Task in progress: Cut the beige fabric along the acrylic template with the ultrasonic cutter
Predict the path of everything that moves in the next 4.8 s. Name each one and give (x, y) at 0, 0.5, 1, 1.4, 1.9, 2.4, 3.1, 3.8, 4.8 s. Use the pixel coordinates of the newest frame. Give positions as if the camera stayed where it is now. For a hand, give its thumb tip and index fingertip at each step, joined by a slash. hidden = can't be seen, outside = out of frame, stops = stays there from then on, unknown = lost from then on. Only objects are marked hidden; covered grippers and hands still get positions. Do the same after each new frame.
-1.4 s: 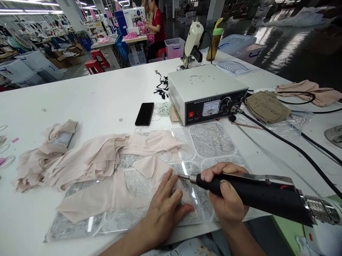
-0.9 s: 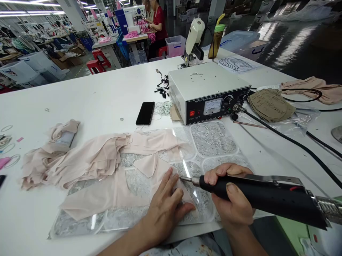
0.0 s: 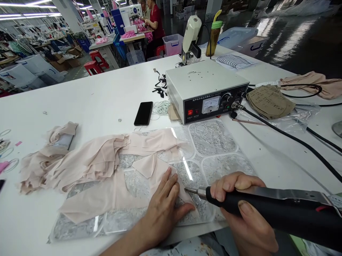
black handheld ultrasonic cutter: (278, 210) (273, 205) (268, 202) (263, 198) (258, 196) outside outside (313, 255) outside
single beige fabric piece: (128, 198) (129, 197) (128, 198) (128, 198) (127, 200) (119, 200) (122, 195) (125, 191) (136, 201)
left hand: (189, 204)/(183, 188) (188, 205)/(183, 192) (189, 205)/(183, 193) (188, 205)/(182, 192) (189, 205)/(182, 190) (156, 185)/(164, 180) unknown
right hand: (243, 199)/(242, 193) (236, 192)/(237, 185) (227, 188)/(231, 184) (226, 184)/(229, 177) (221, 180)/(227, 176) (278, 250)/(278, 237) (284, 240)/(292, 230) (272, 229)/(272, 215) (284, 254)/(285, 237)

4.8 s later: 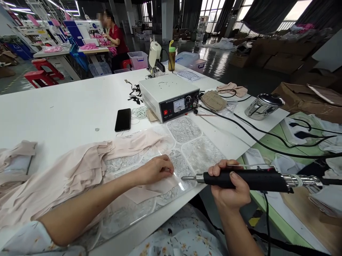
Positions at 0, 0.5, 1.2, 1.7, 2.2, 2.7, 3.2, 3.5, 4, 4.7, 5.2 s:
black handheld ultrasonic cutter: (248, 180) (244, 185) (247, 187) (245, 185) (245, 185) (243, 185) (244, 186) (244, 186) (247, 188) (248, 192) (241, 190)
single beige fabric piece: (134, 195) (134, 195) (133, 196) (133, 197) (134, 198) (135, 199) (134, 199) (135, 199) (134, 196) (124, 183) (121, 182)
left hand: (170, 173)/(172, 177) (171, 174)/(174, 177) (171, 184)/(173, 185) (172, 182)/(175, 183) (171, 184)/(174, 183) (170, 184)/(174, 184) (170, 183)/(174, 184) (171, 182)/(174, 184) (172, 183)/(175, 183) (168, 184)/(175, 180) (169, 186)/(174, 181)
right hand: (231, 174)/(230, 166) (229, 179)/(227, 170) (230, 182)/(228, 171) (230, 182)/(228, 171) (230, 182)/(229, 170) (228, 181)/(227, 171) (226, 181)/(226, 175) (227, 181)/(226, 175) (227, 181)/(227, 175) (227, 185)/(228, 179) (224, 183)/(226, 180)

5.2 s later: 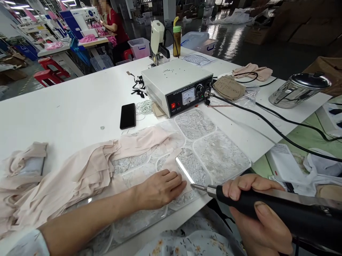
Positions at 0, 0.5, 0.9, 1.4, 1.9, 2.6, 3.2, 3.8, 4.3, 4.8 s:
black handheld ultrasonic cutter: (283, 211) (283, 212) (276, 206) (272, 202) (264, 196) (261, 192) (250, 183) (258, 188) (276, 207) (279, 211)
single beige fabric piece: (128, 186) (131, 185) (131, 185) (131, 185) (130, 187) (127, 187) (126, 185) (124, 191) (135, 197) (140, 197)
left hand: (181, 190)/(186, 184) (180, 189)/(188, 185) (179, 189)/(186, 185) (180, 189)/(186, 185) (180, 190)/(185, 185) (178, 189)/(184, 184) (177, 188)/(182, 183) (176, 196)/(181, 191) (172, 198)/(181, 192) (171, 190)/(180, 183)
right hand: (257, 198)/(257, 193) (256, 201)/(255, 194) (255, 198)/(254, 191) (242, 191)/(246, 189) (233, 185)/(236, 181) (228, 179)/(230, 177) (221, 172)/(223, 169) (231, 181)/(233, 177) (247, 199)/(246, 191) (246, 200)/(243, 190)

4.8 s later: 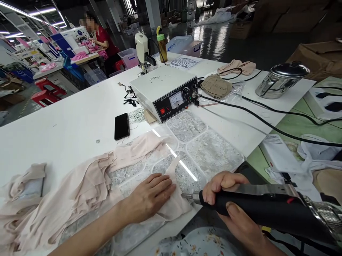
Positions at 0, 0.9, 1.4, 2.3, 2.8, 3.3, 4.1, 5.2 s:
black handheld ultrasonic cutter: (259, 207) (263, 212) (260, 211) (244, 199) (249, 207) (261, 190) (234, 166) (233, 160)
single beige fabric piece: (136, 208) (138, 215) (137, 219) (138, 217) (137, 215) (137, 215) (139, 217) (139, 212)
left hand: (167, 196)/(175, 188) (168, 196)/(172, 189) (168, 195)/(175, 187) (167, 195)/(175, 187) (167, 194)/(174, 185) (168, 194)/(175, 186) (177, 189)/(175, 188) (176, 188)/(172, 183)
right hand: (230, 199)/(227, 189) (232, 202)/(228, 192) (230, 203)/(228, 193) (213, 189)/(215, 185) (217, 195)/(217, 190) (225, 183)/(226, 174) (206, 160)/(210, 151) (207, 155)/(209, 148)

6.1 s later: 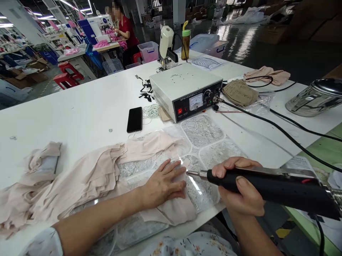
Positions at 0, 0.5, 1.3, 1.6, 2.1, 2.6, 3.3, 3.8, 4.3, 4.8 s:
black handheld ultrasonic cutter: (266, 186) (261, 186) (285, 214) (284, 219) (283, 220) (285, 225) (272, 210) (268, 206) (263, 198) (261, 192)
right hand: (237, 175)/(239, 167) (234, 176)/(235, 169) (256, 201)/(251, 191) (254, 207)/(249, 199) (254, 207)/(249, 199) (252, 211)/(247, 202) (239, 195)/(239, 187) (231, 191)/(232, 187) (228, 183)/(230, 179) (229, 179)/(232, 174)

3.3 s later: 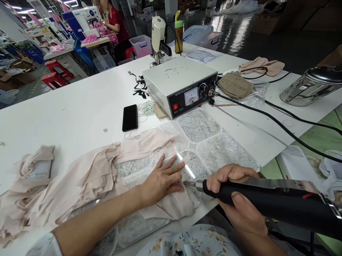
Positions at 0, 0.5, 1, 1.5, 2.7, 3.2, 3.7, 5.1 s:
black handheld ultrasonic cutter: (268, 201) (264, 198) (259, 190) (257, 184) (289, 193) (280, 195) (280, 195) hidden
single beige fabric piece: (145, 210) (145, 209) (145, 208) (145, 209) (134, 209) (128, 212) outside (105, 226)
left hand: (184, 191)/(176, 185) (182, 190)/(176, 184) (182, 190)/(177, 183) (182, 190)/(176, 183) (164, 197)/(161, 194) (161, 199)/(158, 203) (128, 251)/(131, 239) (82, 250)/(91, 254)
right hand: (236, 189)/(235, 181) (227, 185)/(229, 181) (225, 177)/(226, 173) (226, 173)/(228, 168) (264, 176)/(261, 164) (206, 207)/(198, 194) (148, 229)/(157, 232) (136, 214)/(132, 217)

